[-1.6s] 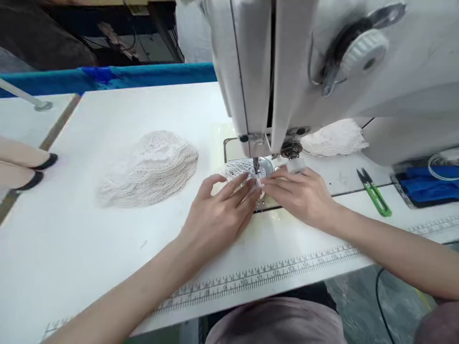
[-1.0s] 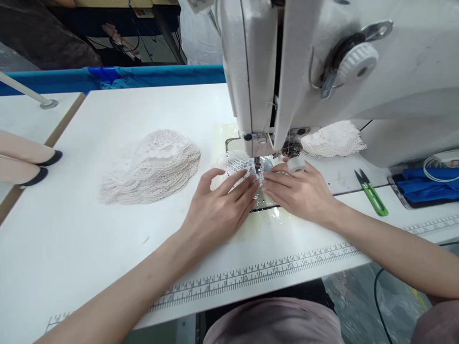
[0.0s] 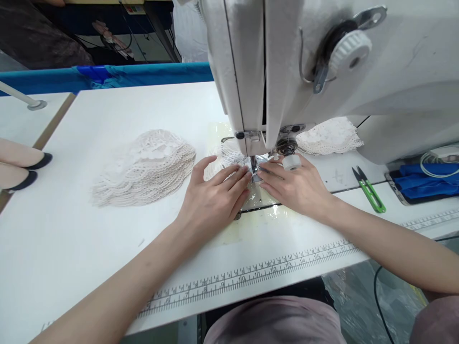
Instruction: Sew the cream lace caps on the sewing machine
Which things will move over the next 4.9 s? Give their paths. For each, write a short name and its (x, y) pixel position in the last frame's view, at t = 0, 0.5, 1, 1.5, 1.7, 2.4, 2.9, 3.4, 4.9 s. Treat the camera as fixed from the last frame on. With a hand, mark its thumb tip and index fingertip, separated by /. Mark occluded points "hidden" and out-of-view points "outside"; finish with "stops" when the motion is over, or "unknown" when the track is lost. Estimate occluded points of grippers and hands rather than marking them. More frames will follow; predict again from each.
cream lace cap: (241, 160) (239, 156) (250, 201) (258, 188) (260, 184) (263, 177) (265, 174) (264, 172) (265, 169)
left hand: (248, 188)/(257, 177) (246, 187)/(256, 175) (238, 190)/(247, 184) (239, 188)/(258, 181) (240, 191)/(261, 184) (240, 191)/(258, 182) (244, 196)/(260, 190) (243, 191)/(258, 183) (242, 182)/(254, 171)
right hand: (263, 181)/(261, 173) (264, 182)/(262, 179) (267, 190)/(257, 197) (271, 187)/(264, 184) (268, 182)/(263, 173) (272, 182)/(262, 181) (276, 188)/(266, 195) (275, 184)/(264, 190) (274, 178)/(259, 175)

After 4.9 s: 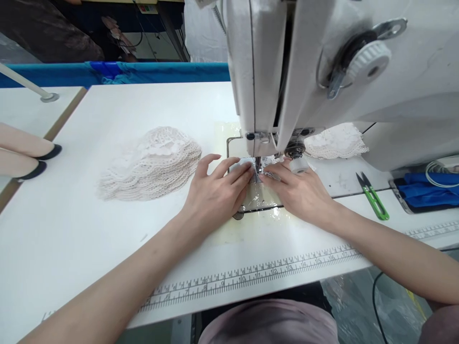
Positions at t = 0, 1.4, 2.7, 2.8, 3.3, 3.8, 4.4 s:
cream lace cap: (270, 170) (267, 176) (270, 240) (257, 267) (41, 261) (143, 163) (143, 162)
left hand: (246, 183)/(259, 172) (249, 193)/(253, 191) (260, 222)/(259, 227) (254, 227)/(254, 227) (96, 177)/(109, 174) (137, 132)/(144, 131) (212, 198)/(226, 188)
right hand: (279, 180)/(263, 177) (285, 183)/(283, 182) (286, 215)/(284, 212) (274, 233)/(264, 216) (149, 203)/(168, 208) (184, 134)/(185, 136) (304, 173)/(296, 173)

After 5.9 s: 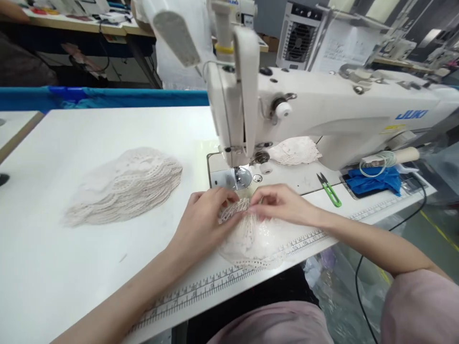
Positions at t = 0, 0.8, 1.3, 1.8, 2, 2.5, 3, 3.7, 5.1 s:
cream lace cap: (252, 235) (250, 230) (248, 230) (247, 230) (247, 229) (247, 229) (241, 227) (241, 230) (246, 219)
left hand: (245, 209)/(238, 204) (240, 205)/(240, 197) (238, 206)/(239, 200) (239, 207)/(240, 198) (239, 206)/(239, 195) (236, 204)/(237, 193) (229, 204)/(229, 213) (230, 206)/(234, 204) (238, 209)/(240, 203)
right hand: (247, 214)/(250, 215) (284, 164)/(280, 165) (286, 208)/(285, 215) unknown

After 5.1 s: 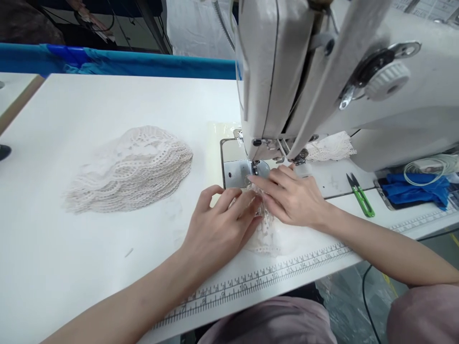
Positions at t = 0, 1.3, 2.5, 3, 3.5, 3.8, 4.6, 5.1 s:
cream lace cap: (264, 222) (266, 205) (261, 186) (265, 176) (259, 189) (259, 190) (260, 176) (261, 172)
left hand: (257, 209)/(259, 202) (256, 201)/(262, 187) (252, 205)/(252, 206) (261, 189)/(249, 201) (256, 211)/(263, 204) (254, 213)/(265, 203) (253, 193)/(261, 183) (259, 178)/(259, 184)
right hand: (265, 193)/(250, 179) (270, 184)/(266, 178) (285, 196)/(283, 205) (280, 179)/(270, 179) (280, 198)/(271, 202) (279, 197)/(274, 204) (274, 181)/(268, 184) (265, 175)/(266, 178)

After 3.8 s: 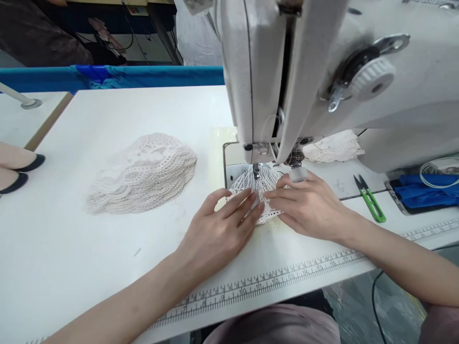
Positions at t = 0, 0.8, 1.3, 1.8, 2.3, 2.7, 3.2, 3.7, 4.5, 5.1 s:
cream lace cap: (259, 193) (260, 179) (261, 175) (259, 177) (255, 181) (254, 179) (252, 173) (250, 171) (245, 163) (240, 164)
left hand: (253, 217)/(265, 207) (253, 196)/(262, 186) (259, 181)/(259, 187) (259, 186)/(256, 191) (255, 209)/(264, 196) (254, 204)/(264, 191) (256, 200)/(261, 188) (254, 200)/(260, 186) (257, 200)/(263, 183) (251, 195)/(249, 179)
right hand: (279, 201)/(274, 208) (274, 183)/(269, 186) (265, 178)/(267, 180) (263, 181)/(266, 185) (271, 194)/(264, 198) (271, 190)/(264, 195) (266, 193)/(263, 184) (267, 191)/(263, 183) (266, 188)/(264, 183) (279, 182)/(266, 185)

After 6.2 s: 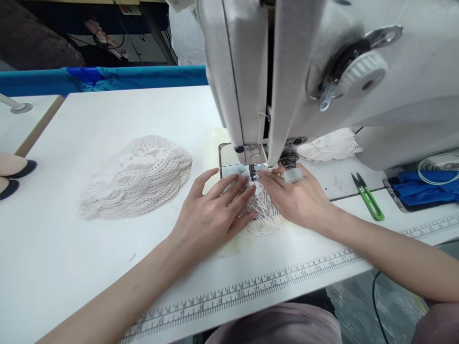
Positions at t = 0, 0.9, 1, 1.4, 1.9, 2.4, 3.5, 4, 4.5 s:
cream lace cap: (261, 206) (257, 194) (255, 192) (256, 200) (256, 196) (254, 192) (250, 177) (245, 169) (238, 161)
left hand: (256, 210)/(258, 189) (256, 221)/(257, 212) (249, 212)/(252, 209) (242, 214)/(257, 196) (244, 209)/(257, 193) (237, 203)/(255, 188) (250, 207)/(256, 192) (250, 202)/(255, 188) (251, 197)/(253, 179)
right hand: (276, 186)/(266, 185) (268, 201)/(264, 197) (260, 218)/(263, 198) (274, 196)/(264, 203) (271, 194)/(263, 200) (269, 192)/(258, 196) (266, 197)/(261, 194) (263, 192)/(261, 185) (263, 189)/(268, 185)

